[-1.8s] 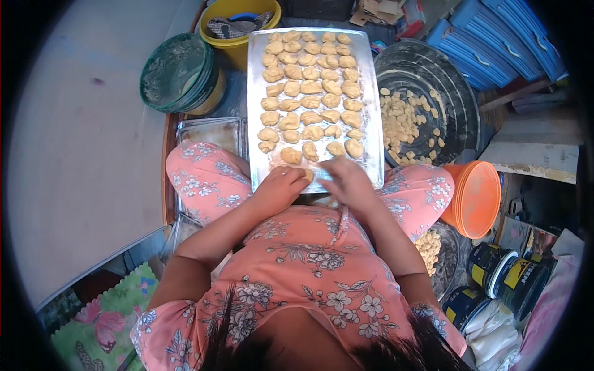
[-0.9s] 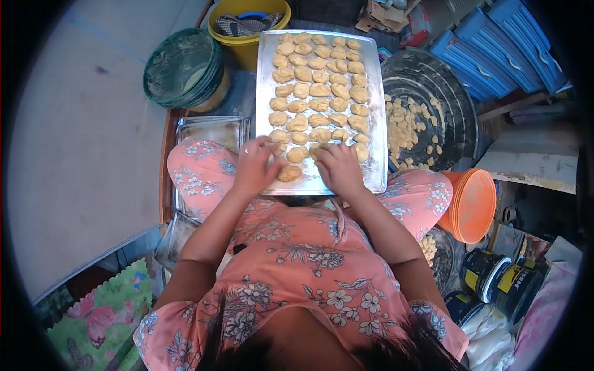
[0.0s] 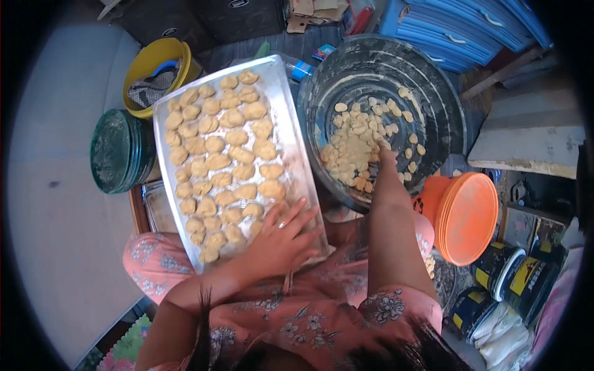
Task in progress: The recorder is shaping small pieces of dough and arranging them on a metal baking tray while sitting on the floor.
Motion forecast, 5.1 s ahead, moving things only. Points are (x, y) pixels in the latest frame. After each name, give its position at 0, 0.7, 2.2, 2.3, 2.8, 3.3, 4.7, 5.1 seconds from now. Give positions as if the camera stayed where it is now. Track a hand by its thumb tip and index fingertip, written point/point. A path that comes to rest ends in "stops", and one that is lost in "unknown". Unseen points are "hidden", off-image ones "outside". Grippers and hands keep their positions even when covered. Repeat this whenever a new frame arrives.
handful of dough pieces: hidden (388, 125) (267, 219) (248, 238) (236, 277) (218, 268) (232, 277) (246, 279)
small dough piece: hidden hidden hidden hidden hidden hidden (232, 269) (263, 252)
left hand: (315, 252)/(321, 228) (434, 233)/(452, 201) (246, 193)/(283, 190) (233, 212)/(268, 209) (224, 266)/(243, 257) (204, 256)/(221, 239) (223, 264)/(243, 256) (242, 272)/(262, 258)
right hand: (382, 141)/(401, 149) (381, 125)/(388, 118) (265, 224)/(264, 204) (253, 245)/(245, 222) (249, 246)/(249, 234) (245, 252)/(240, 241) (243, 274)/(232, 252) (263, 259)/(261, 242)

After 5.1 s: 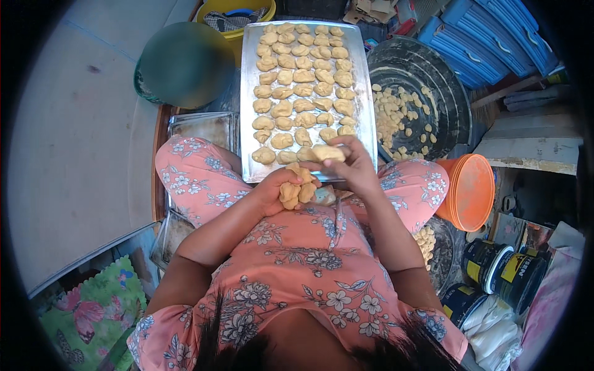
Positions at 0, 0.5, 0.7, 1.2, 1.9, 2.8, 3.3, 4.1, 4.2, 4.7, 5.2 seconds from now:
stained metal baking tray: (204, 132) (204, 132) (204, 132) (204, 132) (204, 132) (204, 132) (204, 132) (204, 132) (204, 132) (204, 132) (197, 191)
handful of dough pieces: (296, 189) (299, 181) (298, 182) (294, 182) (287, 177) (268, 175) (273, 170) (267, 164) (268, 162) (322, 92) hidden
small dough piece: hidden hidden (331, 168) (350, 156) (350, 156) (350, 156) (350, 156) (350, 156) (350, 156) hidden hidden
left hand: (297, 177)/(315, 169) (296, 166)/(315, 152) (301, 165)/(319, 156) (294, 170)/(310, 160) (289, 161)/(299, 144) (268, 161)/(284, 148) (272, 157)/(288, 145) (266, 150)/(281, 143) (264, 143)/(279, 140) (279, 123)/(248, 79) (190, 209)/(193, 209)
right hand: (323, 163)/(323, 149) (328, 170)/(324, 150) (332, 174)/(333, 158) (414, 259)/(398, 254) (489, 351)/outside (332, 142)/(326, 129) (349, 117)/(348, 104) (349, 47)/(358, 32) (340, 40)/(352, 26) (334, 70)/(321, 63) (175, 159)/(172, 148)

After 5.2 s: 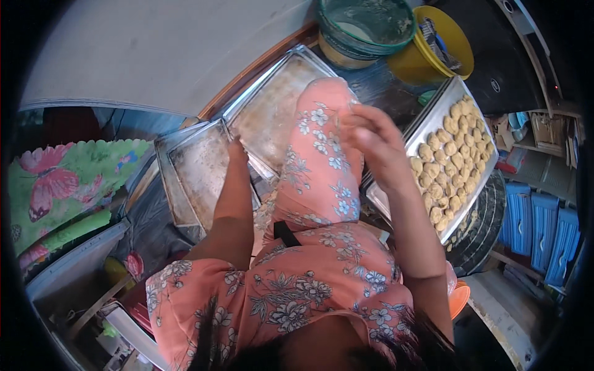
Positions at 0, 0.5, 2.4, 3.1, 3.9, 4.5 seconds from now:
stained metal baking tray: (274, 116) (301, 104) (436, 172) (439, 172) (456, 167) (456, 167)
left hand: (257, 126)/(258, 127) (276, 135)/(274, 142) (372, 174)/(356, 173) (396, 161)/(394, 143) (479, 228)/(481, 220) (479, 227)/(480, 219)
right hand: (373, 133)/(365, 110) (293, 120)/(288, 104) (466, 214)/(474, 212) (464, 170)/(483, 164) (428, 224)/(430, 239) (421, 198)/(427, 190)

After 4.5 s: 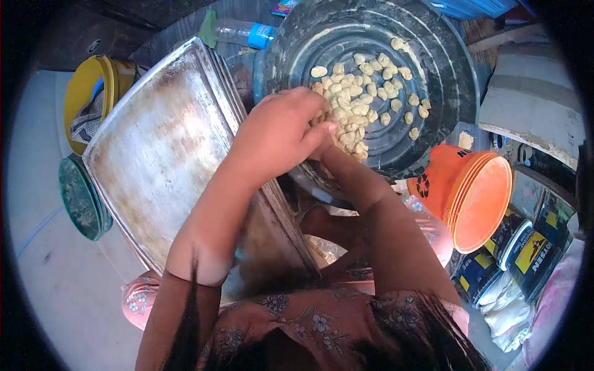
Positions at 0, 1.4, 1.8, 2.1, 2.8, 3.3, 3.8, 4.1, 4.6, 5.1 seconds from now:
clump of dough pieces: hidden hidden hidden hidden (360, 111) (375, 102) (175, 188) (178, 198) stops
clump of dough pieces: hidden hidden hidden hidden hidden hidden hidden hidden (377, 68) (376, 109)
left hand: (329, 126)/(319, 107) (325, 120)/(315, 103) (322, 120)/(312, 103) (324, 118)/(313, 100) (332, 119)/(323, 101) (330, 100)/(321, 85) (96, 132)/(145, 101) (106, 157)/(149, 122) (106, 162)/(147, 129) (116, 147)/(153, 107)
right hand: (295, 136)/(290, 120) (334, 101)/(346, 80) (332, 130)/(356, 100) (354, 121)/(368, 107) (328, 118)/(355, 96) (364, 103)/(380, 91) (196, 215)/(165, 187) (263, 112)/(260, 54) (363, 53)/(389, 55) (342, 113)/(362, 89)

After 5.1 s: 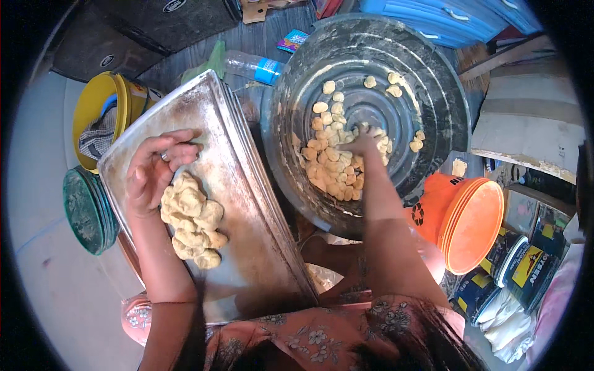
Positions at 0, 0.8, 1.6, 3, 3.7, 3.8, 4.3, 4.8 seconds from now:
clump of dough pieces: (371, 144) (244, 209) (191, 213) hidden hidden hidden hidden hidden
left hand: (136, 172)/(172, 138) (131, 129)/(188, 114) (194, 225)/(190, 199) (142, 150)/(137, 134) (161, 138)/(160, 119) (159, 132)/(154, 112) (184, 119)/(174, 100) (155, 201)/(147, 190)
right hand: (339, 148)/(359, 124) (247, 233)/(229, 183) (222, 262)/(196, 232) (162, 130)/(167, 98) (176, 102)/(183, 87) (192, 82)/(199, 63) (213, 106)/(214, 82) (209, 174)/(190, 167)

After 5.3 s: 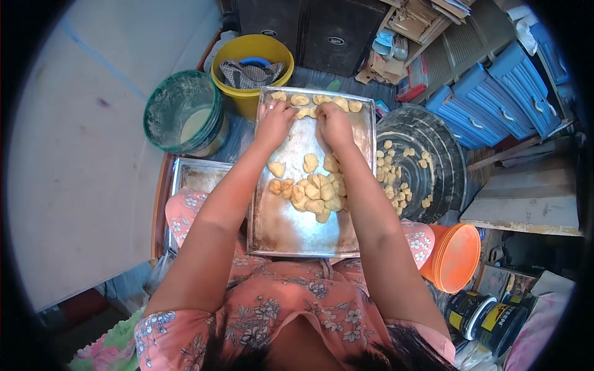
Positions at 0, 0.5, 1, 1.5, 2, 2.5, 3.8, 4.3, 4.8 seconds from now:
left hand: (294, 122)/(297, 110) (321, 123)/(323, 111) (333, 123)/(338, 114) (268, 182)/(271, 171) (279, 128)/(278, 121) (278, 134)/(281, 124) (309, 135)/(317, 129) (332, 139)/(341, 130) (299, 177)/(302, 162)
right hand: (317, 115)/(319, 108) (336, 124)/(342, 117) (347, 125)/(357, 117) (322, 148)/(327, 138) (292, 147)/(291, 136) (298, 126)/(301, 124) (337, 135)/(345, 121) (357, 180)/(360, 170) (355, 142)/(359, 132)

